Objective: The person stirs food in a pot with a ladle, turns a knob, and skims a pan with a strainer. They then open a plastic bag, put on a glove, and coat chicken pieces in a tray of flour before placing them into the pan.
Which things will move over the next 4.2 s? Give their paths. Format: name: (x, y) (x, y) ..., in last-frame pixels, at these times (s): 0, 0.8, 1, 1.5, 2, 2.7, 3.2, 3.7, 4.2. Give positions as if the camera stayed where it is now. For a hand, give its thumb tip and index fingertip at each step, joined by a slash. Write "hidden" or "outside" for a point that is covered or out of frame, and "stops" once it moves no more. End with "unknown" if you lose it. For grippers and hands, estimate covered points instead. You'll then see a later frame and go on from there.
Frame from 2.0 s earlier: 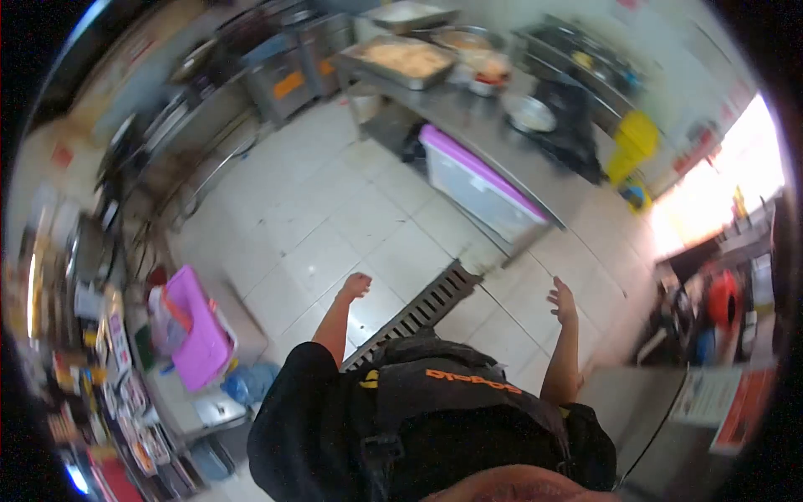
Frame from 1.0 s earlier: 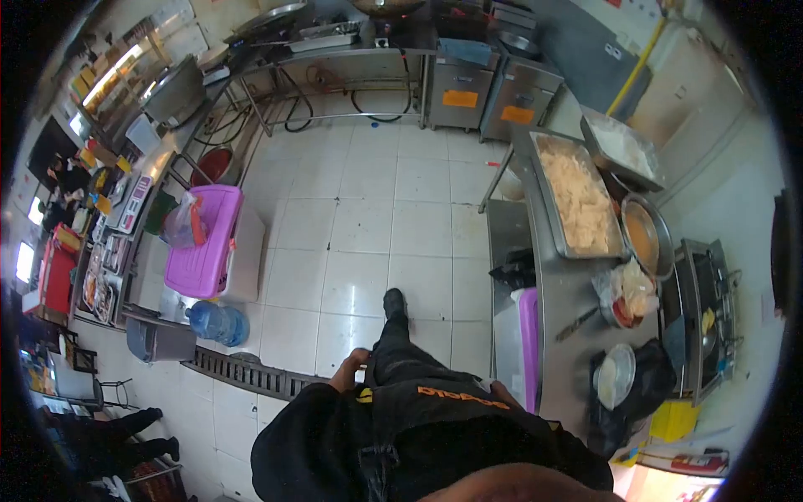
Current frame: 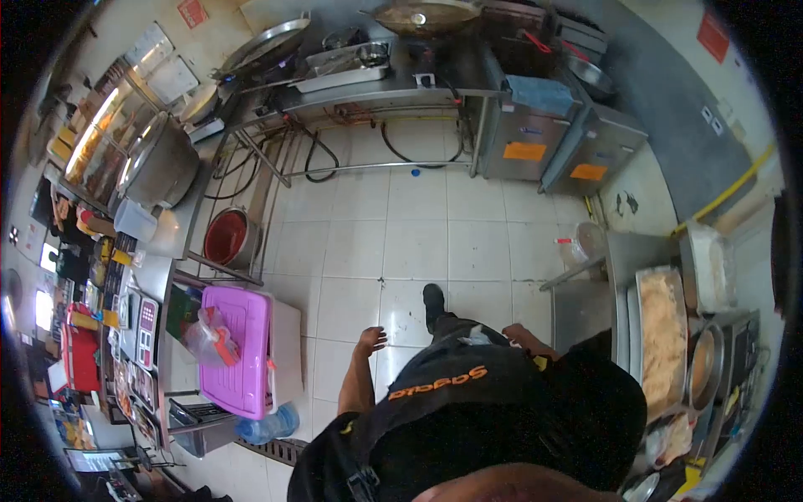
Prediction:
long-handled metal ladle: (386, 68) (386, 68) (369, 65) (388, 72) (390, 22) (415, 12) (437, 29) stops
left hand: (381, 327)/(383, 328) (341, 226)/(344, 228) (324, 184)/(328, 186) (328, 137)/(330, 139) (333, 171)/(335, 172) (334, 174)/(338, 171) (330, 157)/(333, 161) (333, 174)/(336, 176) (330, 163)/(333, 166)
right hand: (501, 334)/(503, 336) (361, 63)/(370, 66) (356, 62)/(366, 58) (383, 57)/(386, 56) (380, 7)/(382, 7) outside (422, 12)/(423, 13) (432, 12)/(437, 12) (437, 11)/(441, 12)

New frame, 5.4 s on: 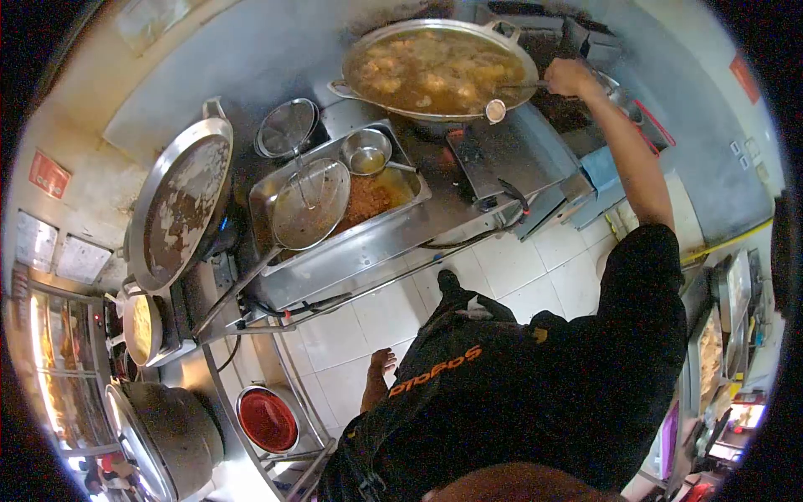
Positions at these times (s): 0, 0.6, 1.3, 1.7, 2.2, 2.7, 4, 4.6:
long-handled metal ladle: (517, 85) (461, 67) (446, 64) (500, 57) (467, 100) (450, 80) (486, 59) (427, 188)
left hand: (388, 348)/(391, 348) (390, 358)/(394, 355) (389, 363)/(394, 359) (393, 360)/(396, 361) (394, 358)/(398, 357) (397, 362)/(401, 360) (391, 354)/(395, 354) (396, 364)/(402, 362)
right hand: (553, 85)/(553, 81) (479, 70)/(477, 64) (500, 56)/(490, 56) (588, 50)/(576, 47) (517, 93)/(516, 94) (468, 83)/(471, 83) (541, 93)/(538, 97) (492, 227)/(486, 208)

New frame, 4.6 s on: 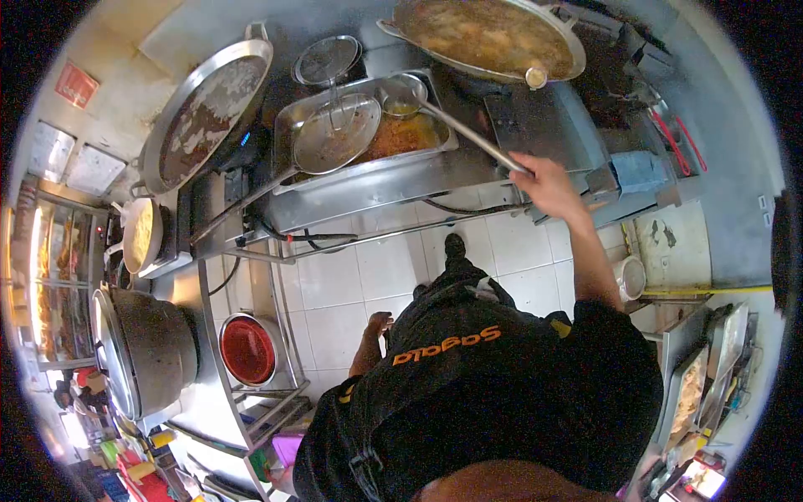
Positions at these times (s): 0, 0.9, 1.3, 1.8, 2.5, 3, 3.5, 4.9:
long-handled metal ladle: (458, 127) (435, 157) (437, 155) (444, 163) stops
left hand: (387, 311)/(392, 311) (392, 314)/(395, 315) (389, 313)/(392, 315) (390, 314)/(393, 314) (386, 326)/(389, 322) (391, 326)/(395, 332) (386, 316)/(388, 315) (385, 320)/(384, 318)
right hand: (516, 174)/(513, 157) (450, 200)/(458, 171) (450, 192)/(469, 172) (469, 184)/(486, 168) (514, 176)/(508, 173) (521, 166)/(506, 168) (509, 165)/(498, 167) (511, 168)/(519, 176)

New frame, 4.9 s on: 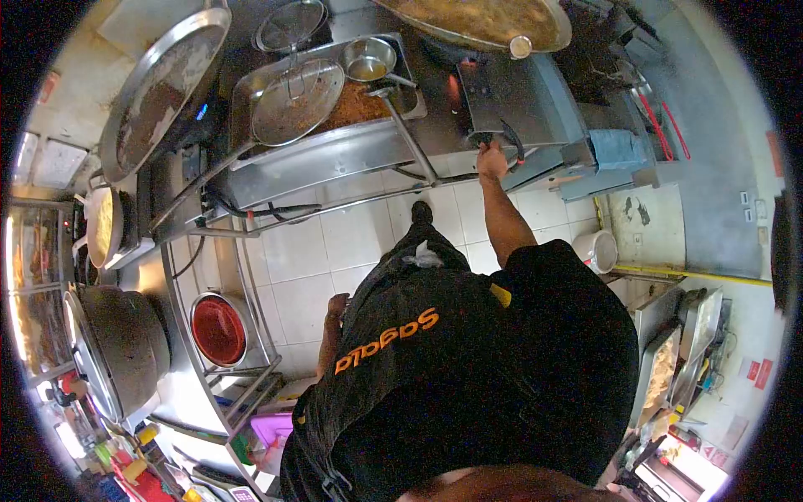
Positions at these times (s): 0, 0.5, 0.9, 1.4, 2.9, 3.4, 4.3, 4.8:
fine mesh strainer with wire handle: (291, 30) (291, 30) (291, 30) (291, 30) (291, 30) (291, 30) outside (198, 14)
left hand: (350, 297)/(349, 295) (351, 295)/(352, 294) (351, 298)/(350, 294) (353, 298)/(353, 294) (346, 295)/(349, 295) (279, 263)/(284, 258) (220, 248)/(226, 245) (193, 226)/(201, 221)
right hand: (482, 143)/(490, 151) (492, 137)/(483, 142) (493, 139)/(481, 139) (496, 139)/(481, 142) (433, 191)/(434, 197) (337, 163)/(341, 174) (275, 49)/(278, 45) (224, 25)/(231, 27)

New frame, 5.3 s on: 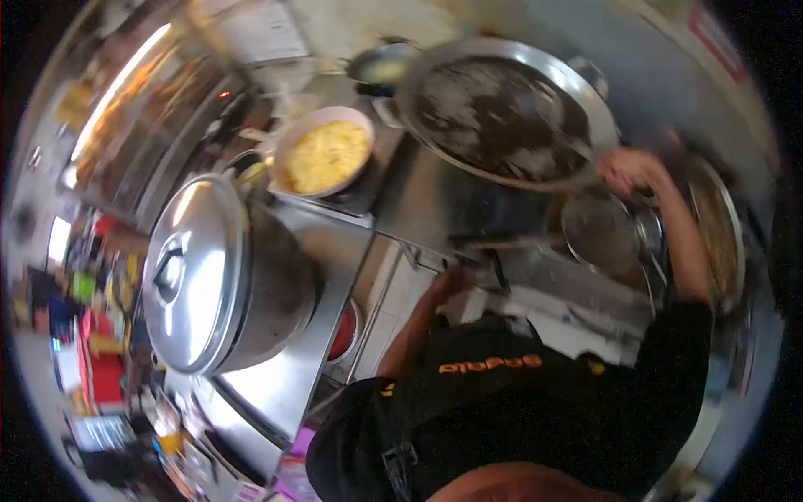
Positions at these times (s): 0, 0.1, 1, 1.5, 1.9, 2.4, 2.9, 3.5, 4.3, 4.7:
fine mesh strainer with wire handle: (547, 115) (537, 120) (504, 135) (604, 96) (563, 94) (506, 94) (505, 131) (605, 99) (524, 100) (490, 124)
right hand: (606, 169)/(608, 178) (594, 170)/(595, 175) (603, 231)/(600, 234) (640, 196)/(642, 199) (589, 157)/(590, 166) (546, 158)/(551, 161) (585, 211)/(586, 215) (640, 204)/(640, 207) (563, 163)/(574, 170) (562, 191)/(566, 196)

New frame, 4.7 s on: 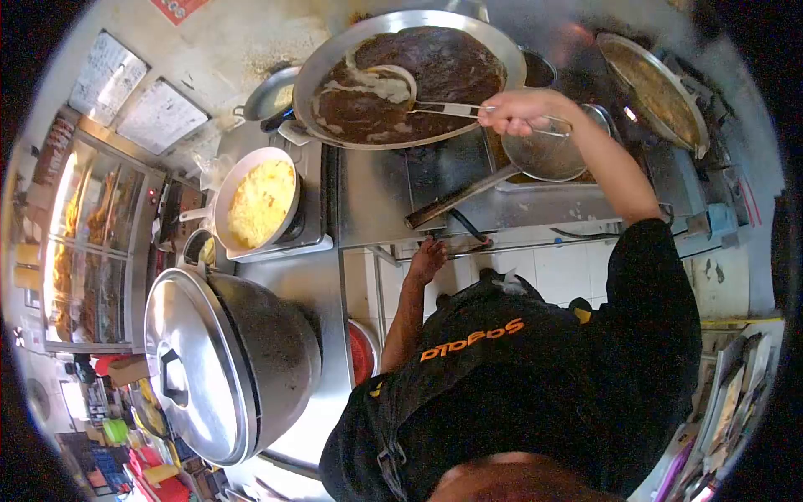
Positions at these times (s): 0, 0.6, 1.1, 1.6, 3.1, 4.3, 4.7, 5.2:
fine mesh strainer with wire handle: (391, 97) (444, 70) (477, 43) (417, 72) (479, 35) (395, 106) (463, 85) (587, 104)
right hand: (485, 122)/(492, 123) (569, 117)/(573, 122) (554, 103)/(562, 111) (487, 105)/(493, 106) (542, 90)/(552, 93) (520, 148)/(520, 147) (579, 166)/(576, 167) (642, 219)/(638, 215)

